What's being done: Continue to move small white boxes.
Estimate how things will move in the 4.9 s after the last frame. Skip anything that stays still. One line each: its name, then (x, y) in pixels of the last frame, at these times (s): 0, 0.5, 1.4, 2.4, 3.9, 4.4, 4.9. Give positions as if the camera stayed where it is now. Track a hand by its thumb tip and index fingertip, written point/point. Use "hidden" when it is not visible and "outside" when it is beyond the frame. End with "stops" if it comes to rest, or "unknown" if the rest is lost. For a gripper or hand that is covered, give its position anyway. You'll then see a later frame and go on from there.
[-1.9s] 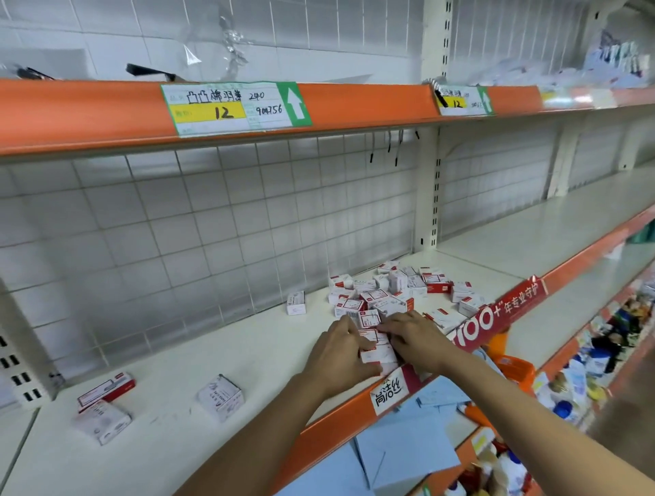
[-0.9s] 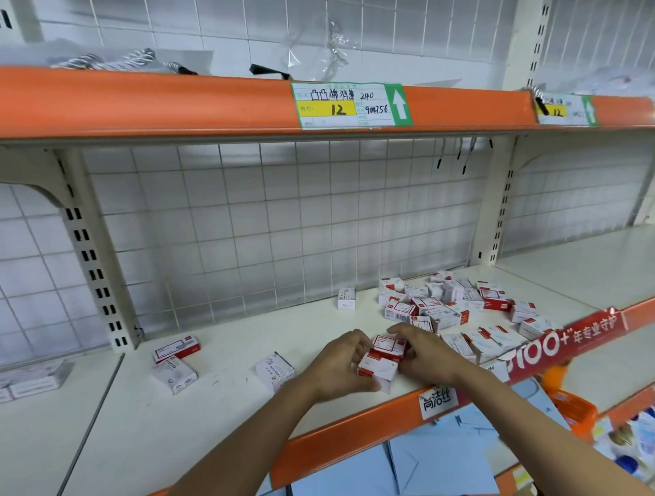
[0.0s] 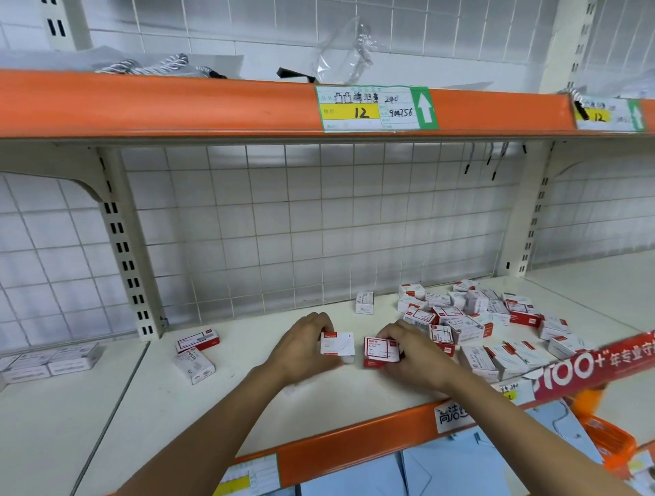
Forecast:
white box with red corner: (338, 345) (219, 344) outside outside outside outside outside
small red box with white label: (381, 351) (268, 341) outside outside outside outside hidden
left hand: (343, 354)/(331, 334) (224, 357)/(213, 337) outside outside outside (89, 375)/(99, 363) (255, 364)/(265, 343)
right hand: (376, 357)/(371, 336) (258, 352)/(260, 330) outside outside (30, 399)/(29, 381) (139, 385)/(136, 370) (305, 363)/(298, 352)

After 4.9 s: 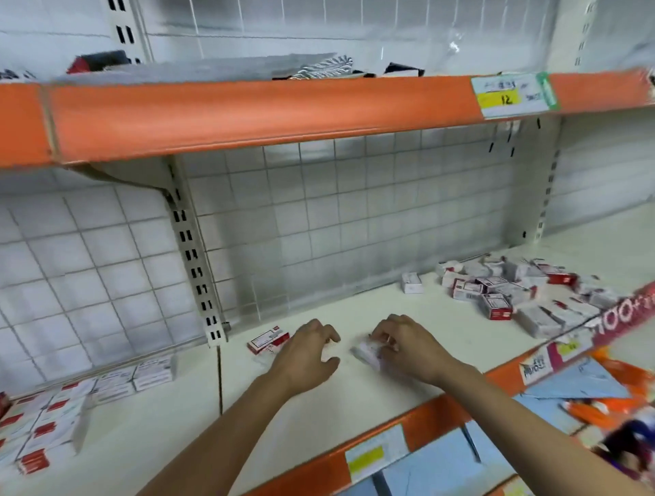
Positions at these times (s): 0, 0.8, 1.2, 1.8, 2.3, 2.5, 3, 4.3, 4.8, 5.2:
small white box: (368, 353) (383, 322) (383, 321) (385, 323) (388, 329) (390, 322) (370, 323) (118, 414) (103, 406) (101, 409)
small white box: (411, 283) (411, 283) (399, 299) (405, 315) (418, 313) (421, 312) (411, 313) (174, 398) (146, 391) (145, 393)
left hand: (338, 352)/(340, 332) (386, 326)/(384, 311) (384, 322)/(382, 314) (395, 332)/(369, 312) (385, 335)/(366, 313) (413, 327)/(368, 318) (374, 334)/(374, 310) (126, 413)/(108, 386) (110, 404)/(101, 382) (134, 390)/(133, 375)
right hand: (385, 343)/(373, 335) (429, 295)/(412, 278) (410, 298)/(391, 288) (411, 322)/(399, 309) (419, 318)/(420, 305) (422, 317)/(425, 304) (408, 322)/(412, 306) (174, 404)/(178, 381) (157, 393)/(160, 368) (173, 387)/(170, 363)

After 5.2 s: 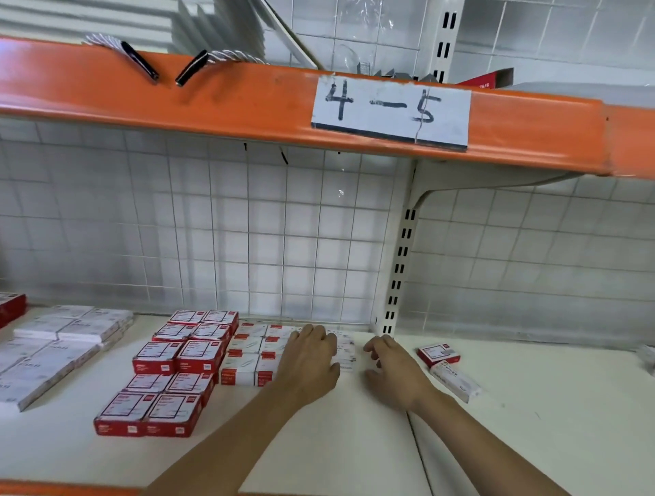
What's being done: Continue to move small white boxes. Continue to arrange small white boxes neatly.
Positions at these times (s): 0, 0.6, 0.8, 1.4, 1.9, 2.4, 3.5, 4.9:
white box with red corner: hidden hidden hidden outside outside outside outside (283, 368)
white box with red corner: hidden hidden hidden outside outside outside outside (346, 375)
left hand: (340, 353)/(335, 339) (551, 406)/(542, 396) (633, 424)/(620, 413) outside outside outside outside (283, 385)/(270, 354)
right hand: (365, 363)/(362, 341) (617, 432)/(587, 405) outside outside outside outside outside (345, 385)/(338, 357)

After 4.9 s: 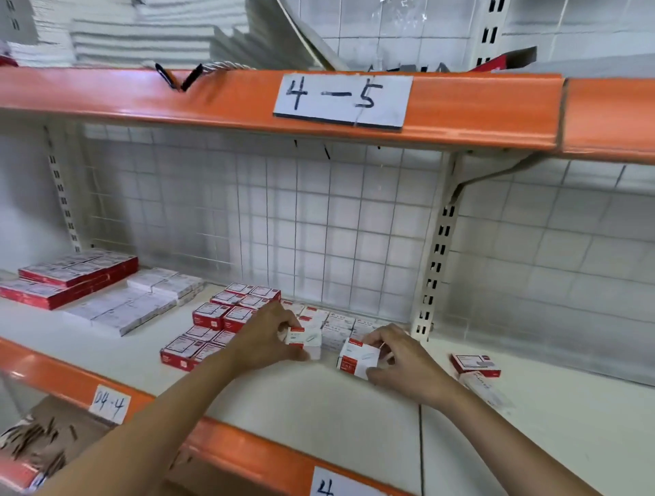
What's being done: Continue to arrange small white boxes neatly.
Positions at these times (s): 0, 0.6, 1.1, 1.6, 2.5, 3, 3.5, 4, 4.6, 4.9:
white box with red corner: (304, 341) (267, 351) (260, 352) stops
white box with red corner: (359, 358) (295, 361) stops
small white box: outside outside outside outside outside outside outside outside (441, 374) (353, 353)
small white box: hidden hidden hidden outside outside outside outside outside (531, 404) (413, 378)
left hand: (305, 357)/(299, 328) (268, 351)/(274, 330) (400, 366)/(405, 359) outside outside outside outside outside (449, 395)/(444, 365) (365, 367)/(359, 342)
right hand: (360, 369)/(357, 342) (296, 363)/(297, 337) (417, 379)/(410, 359) outside outside outside outside outside (496, 408)/(489, 372) (403, 385)/(399, 350)

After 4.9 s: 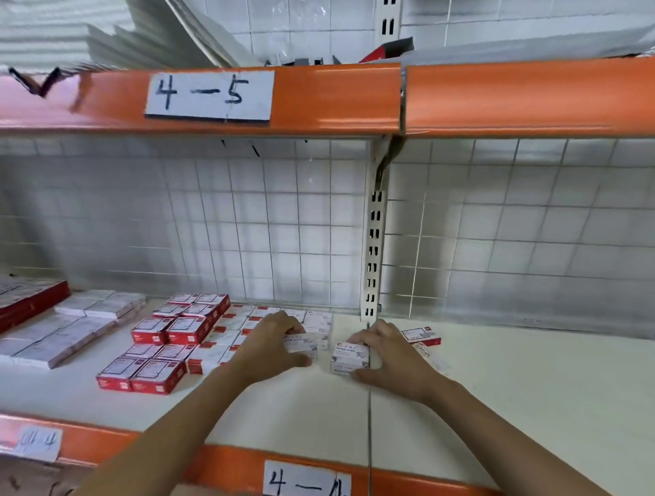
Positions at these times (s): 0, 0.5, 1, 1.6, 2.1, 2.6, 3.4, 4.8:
small white box: (301, 345) (287, 350) hidden hidden hidden hidden hidden hidden
small white box: (350, 358) (315, 355) hidden hidden hidden hidden hidden hidden
small red box with white label: outside outside outside outside outside outside outside (580, 369)
small red box with white label: outside outside outside outside outside outside outside (643, 381)
left hand: (313, 357)/(306, 333) (293, 353)/(290, 328) (357, 345)/(357, 336) (607, 405)/(603, 401) outside outside outside (584, 381)/(566, 351)
right hand: (348, 367)/(344, 334) (321, 360)/(321, 334) (373, 363)/(366, 341) outside/(652, 397) outside outside outside (631, 390)/(621, 362)

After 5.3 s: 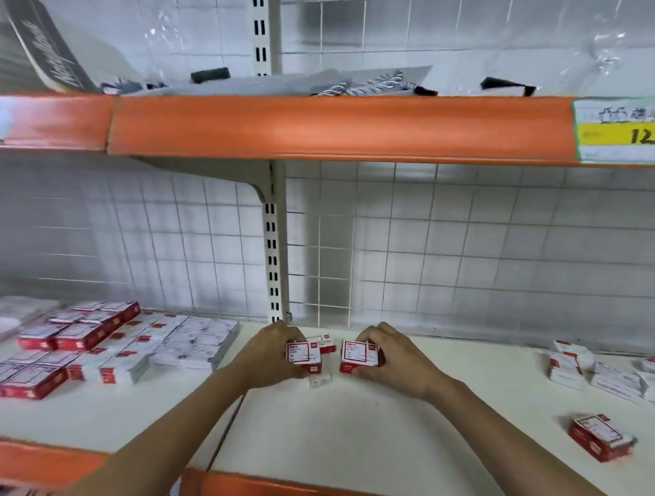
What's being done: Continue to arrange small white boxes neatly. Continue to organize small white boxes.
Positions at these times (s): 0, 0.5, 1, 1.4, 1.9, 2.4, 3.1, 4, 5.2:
small red box with white label: (303, 355) (184, 336) (62, 340) (3, 346) (14, 338) (6, 344) hidden hidden hidden
small red box with white label: (359, 356) (234, 340) (125, 342) (51, 349) (43, 347) (50, 347) hidden hidden hidden
white box with red corner: (565, 369) (565, 369) (565, 369) (565, 369) (565, 369) (565, 369) (565, 369) (570, 365) (505, 349)
white box with red corner: (617, 380) (617, 380) (617, 380) (617, 380) (617, 380) (617, 380) (617, 380) (611, 378) (560, 358)
left hand: (306, 368)/(303, 344) (196, 347)/(196, 326) (68, 357)/(76, 329) (12, 359)/(19, 338) (32, 338)/(42, 318) (193, 326)/(201, 320) (456, 390)/(458, 386) (589, 378)/(558, 352) (510, 361)/(505, 333)
right hand: (344, 367)/(348, 342) (226, 352)/(236, 327) (117, 355)/(133, 328) (46, 360)/(70, 332) (46, 353)/(67, 326) (217, 343)/(217, 330) (525, 406)/(513, 387) (634, 394)/(620, 372) (543, 370)/(544, 344)

